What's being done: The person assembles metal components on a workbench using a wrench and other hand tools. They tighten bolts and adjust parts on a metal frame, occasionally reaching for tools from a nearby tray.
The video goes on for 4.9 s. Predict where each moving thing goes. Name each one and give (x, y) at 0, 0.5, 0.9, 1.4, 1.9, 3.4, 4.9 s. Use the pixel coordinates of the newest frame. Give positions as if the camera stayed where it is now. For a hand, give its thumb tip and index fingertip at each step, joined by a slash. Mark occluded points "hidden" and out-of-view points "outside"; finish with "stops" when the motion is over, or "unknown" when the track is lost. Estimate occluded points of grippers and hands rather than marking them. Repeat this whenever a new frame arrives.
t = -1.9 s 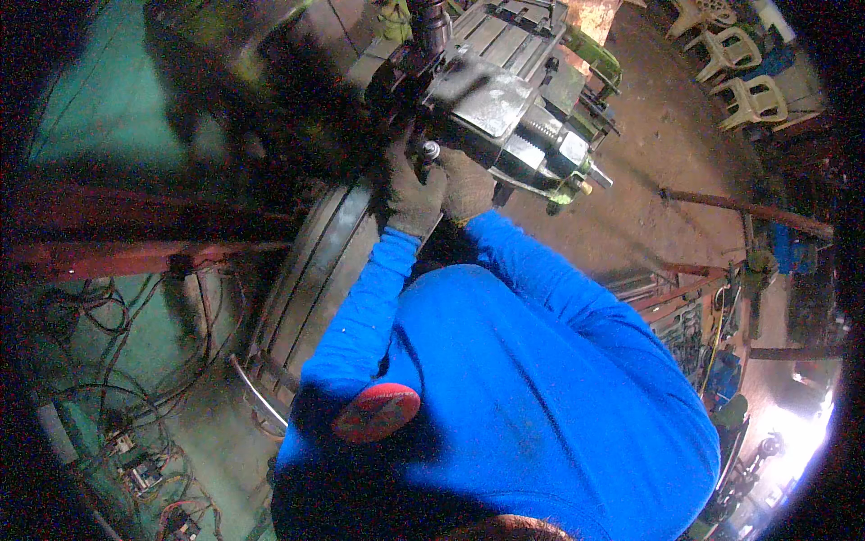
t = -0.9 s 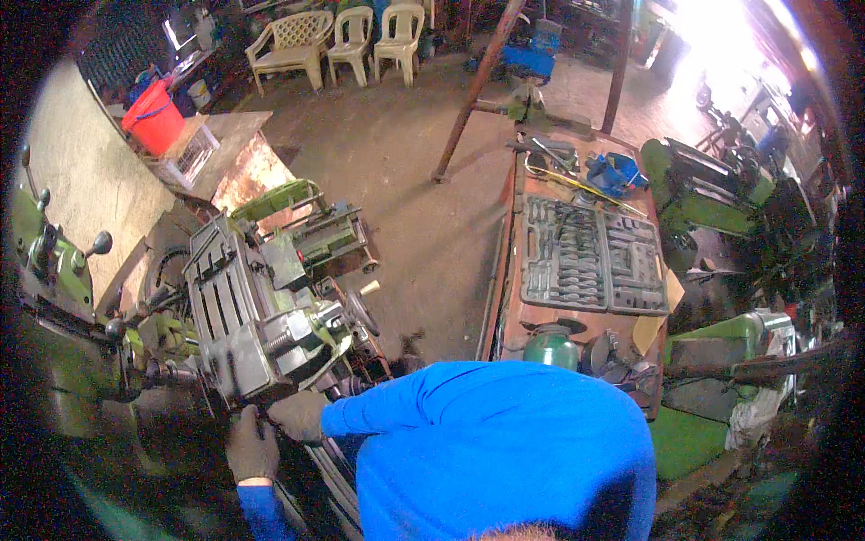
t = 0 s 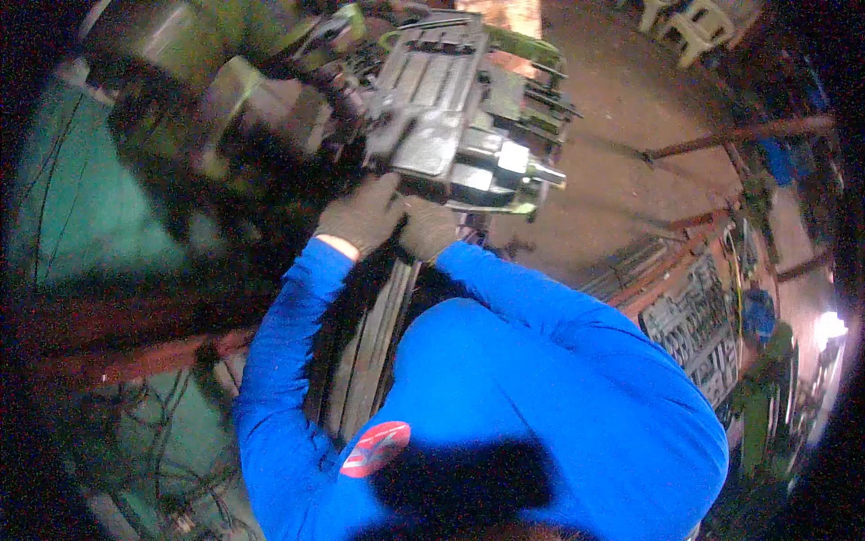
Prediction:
left hand: (392, 212)/(394, 197) (393, 205)/(384, 195) (390, 209)/(385, 197) (389, 207)/(383, 182) (387, 209)/(383, 186) (384, 211)/(380, 200) (384, 213)/(381, 183)

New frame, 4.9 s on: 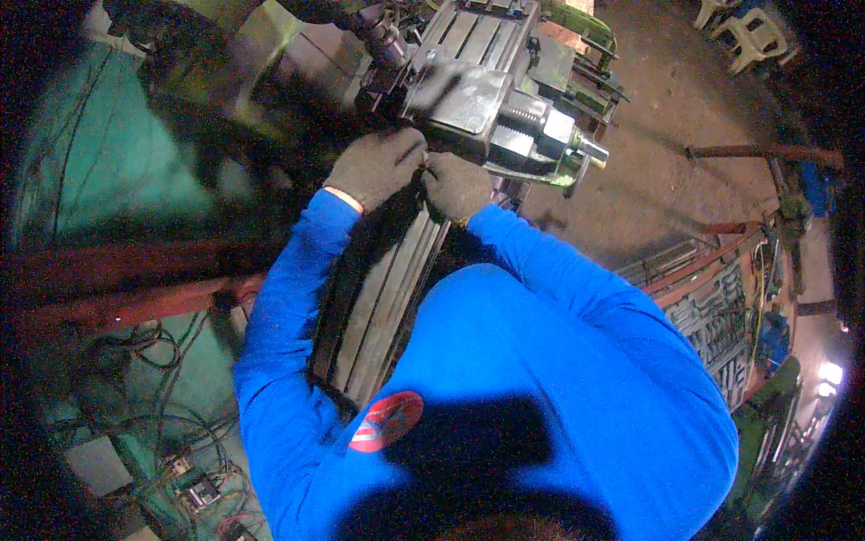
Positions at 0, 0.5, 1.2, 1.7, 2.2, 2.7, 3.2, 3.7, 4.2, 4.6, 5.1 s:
black threaded stud: hidden hidden hidden (457, 175) (421, 157) (435, 155) (413, 197) (387, 248) (373, 280) (355, 325) (357, 321)
shiny flange nut: hidden hidden (421, 151) (427, 152) (401, 176) (355, 309) hidden hidden hidden hidden hidden
slotted steel step clamp: hidden hidden (427, 168) (437, 173) (415, 166) (431, 162) (412, 201) (387, 251) (374, 284) (355, 326) (359, 325)
left hand: (423, 166)/(422, 136) (421, 160)/(425, 149) (420, 161)/(415, 148) (424, 147)/(415, 135) (402, 186)/(395, 181) (359, 311)/(349, 300) (361, 361)/(354, 356) (362, 352)/(361, 344) (380, 331)/(380, 326) (384, 333)/(386, 323) (397, 329)/(392, 320)
right hand: (429, 175)/(431, 167) (429, 177)/(431, 169) (425, 178)/(431, 156) (459, 188)/(460, 164) (418, 174)/(428, 152) (426, 175)/(435, 161) (406, 216)/(412, 205) (390, 261)/(388, 254) (377, 300)/(372, 290) (357, 344)/(355, 332) (360, 342)/(362, 326)

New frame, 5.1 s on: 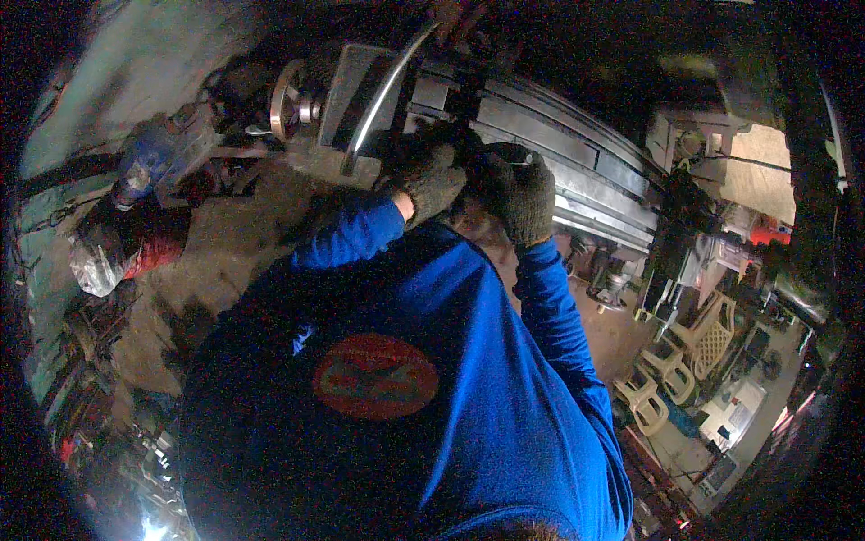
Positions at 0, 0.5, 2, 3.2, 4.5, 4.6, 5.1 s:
black threaded stud: (524, 158) (515, 157) (522, 187) (528, 203) (536, 209) (537, 206) (548, 191)
slotted steel step clamp: (506, 153) (499, 151) (502, 175) (511, 190) (522, 196) (524, 192) (531, 182)
small dark T-slot nut: hidden hidden (491, 169) (504, 181) (516, 189) (517, 187) (528, 175)
left hand: (455, 178)/(457, 164) (459, 185)/(462, 161) (477, 177)/(491, 154) (493, 191)/(508, 165) (507, 194)/(519, 168) (508, 193)/(519, 166) (517, 189)/(518, 166)
right hand: (490, 162)/(502, 155) (478, 159)/(484, 150) (522, 200)/(535, 183) (508, 213)/(533, 198) (521, 216)/(537, 203) (521, 215)/(537, 202) (534, 211)/(547, 194)

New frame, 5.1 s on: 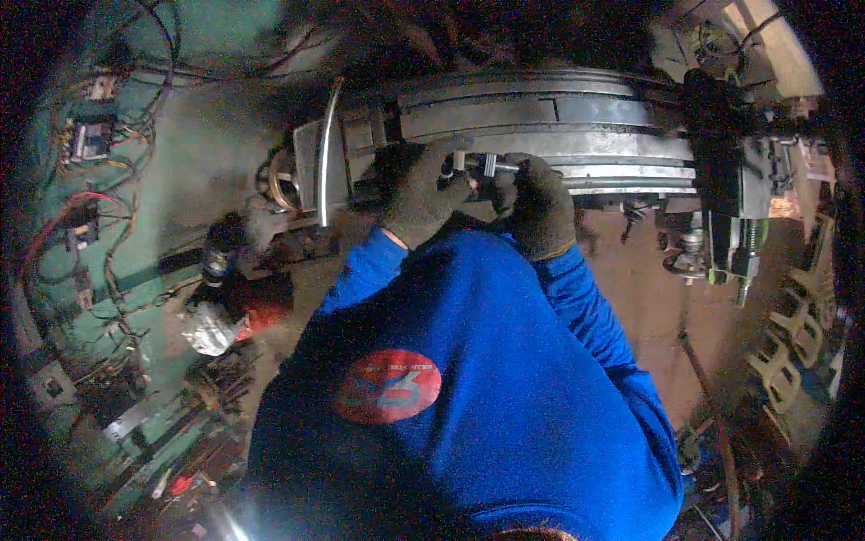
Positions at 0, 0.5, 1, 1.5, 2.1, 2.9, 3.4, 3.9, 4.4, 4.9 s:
black threaded stud: (508, 166) (511, 166) (530, 198) (542, 195) (552, 179) (550, 176) (553, 174) (559, 178) (554, 179) (547, 183)
shiny flange nut: (458, 161) (462, 169) (467, 178) (471, 187) hidden hidden hidden (437, 139) (471, 167) (486, 179)
slotted steel step clamp: (489, 165) (507, 157) (482, 182) (497, 188) (521, 173) (514, 159) (519, 155) (530, 158) (514, 162) (505, 167)
small dark T-slot nut: (469, 161) (469, 165) (479, 183) (489, 179) (492, 168) (464, 141) (454, 117) (443, 118) stops
left hand: (466, 179)/(464, 156) (468, 167)/(459, 155) (488, 201)/(483, 172) (495, 199)/(499, 164) (505, 177)/(502, 156) (471, 155)/(476, 142) (459, 116)/(456, 102) (446, 151)/(451, 116) (461, 171)/(475, 150) (480, 179)/(491, 163)
right hand: (499, 193)/(510, 170) (499, 189)/(509, 160) (507, 214)/(524, 196) (520, 209)/(543, 194) (538, 194)/(554, 184) (540, 179)/(544, 170) (542, 179)/(548, 167) (544, 185)/(557, 169) (542, 190)/(555, 169) (536, 197)/(550, 175)

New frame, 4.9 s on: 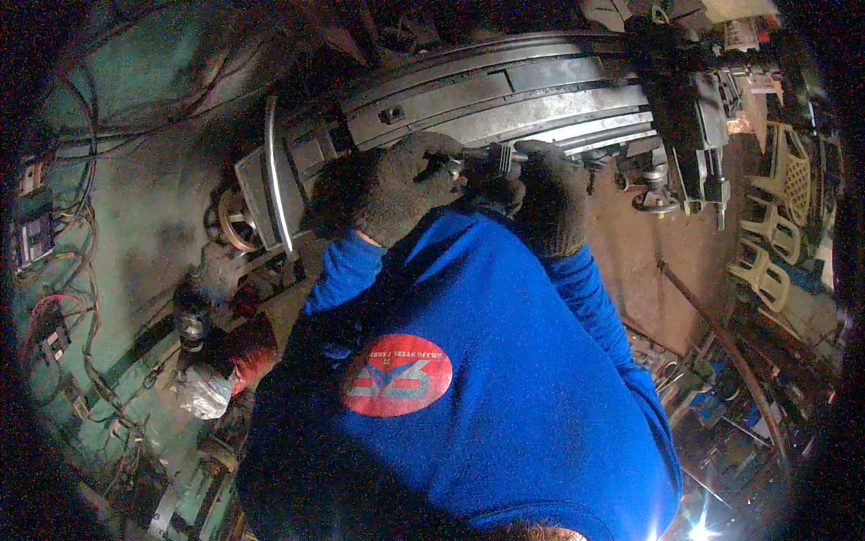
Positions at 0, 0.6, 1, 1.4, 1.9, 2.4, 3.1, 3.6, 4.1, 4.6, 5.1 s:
black threaded stud: (519, 158) (505, 158) (521, 154) (521, 154) (510, 148) (506, 163) (504, 169) (503, 182) (502, 173) (489, 187) (477, 185)
shiny flange nut: (454, 168) hidden hidden hidden (423, 163) (444, 167) (439, 167) (437, 172) (442, 165) (443, 183) (420, 178)
slotted steel step clamp: (503, 158) (478, 157) (430, 133) (437, 137) stops
left hand: (448, 169)/(456, 150) (480, 175)/(475, 148) (447, 145)/(438, 127) (420, 154)/(410, 125) (428, 173)/(428, 143) (446, 179)/(451, 151) (437, 176)/(444, 137) (442, 186)/(443, 157) (448, 179)/(450, 153) (450, 192)/(454, 173) (429, 179)/(428, 160)
right hand: (511, 175)/(520, 149) (498, 183)/(511, 152) (525, 176)/(523, 147) (526, 176)/(525, 145) (513, 178)/(517, 139) (491, 202)/(513, 151) (494, 197)/(504, 168) (498, 198)/(501, 183) (527, 205)/(534, 170) (535, 192)/(532, 178) (519, 207)/(521, 184)

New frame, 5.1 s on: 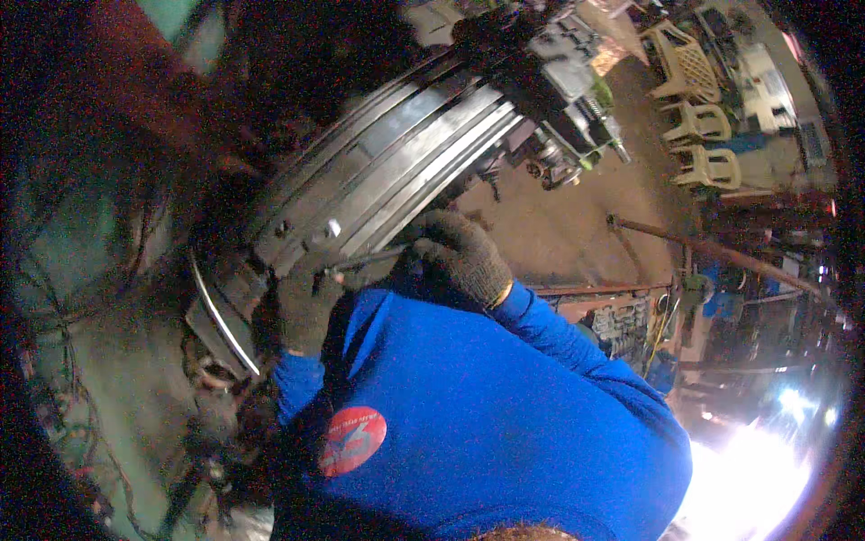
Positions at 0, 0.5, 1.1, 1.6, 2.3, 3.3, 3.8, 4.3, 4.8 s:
black threaded stud: (374, 257) (377, 249) (354, 229) (360, 245) (417, 266) (399, 264) (392, 289) (385, 313) (310, 390)
shiny flange nut: (328, 272) (329, 260) (303, 225) (319, 237) (384, 265) (362, 257) (364, 285) (366, 310) (289, 383)
left hand: (335, 269)/(329, 254) (338, 266)/(329, 247) (325, 230)/(325, 215) (318, 210)/(334, 184) (300, 186)/(331, 148) (280, 205)/(314, 163) (395, 251)/(387, 234) (366, 315)/(362, 299) (286, 393)/(279, 363)
right hand: (414, 260)/(408, 239) (413, 255)/(412, 231) (391, 252)/(387, 229) (384, 259)/(383, 238) (423, 272)/(423, 262) (392, 268)/(392, 263) (452, 273)/(439, 277) (401, 322)/(392, 303) (314, 400)/(308, 373)

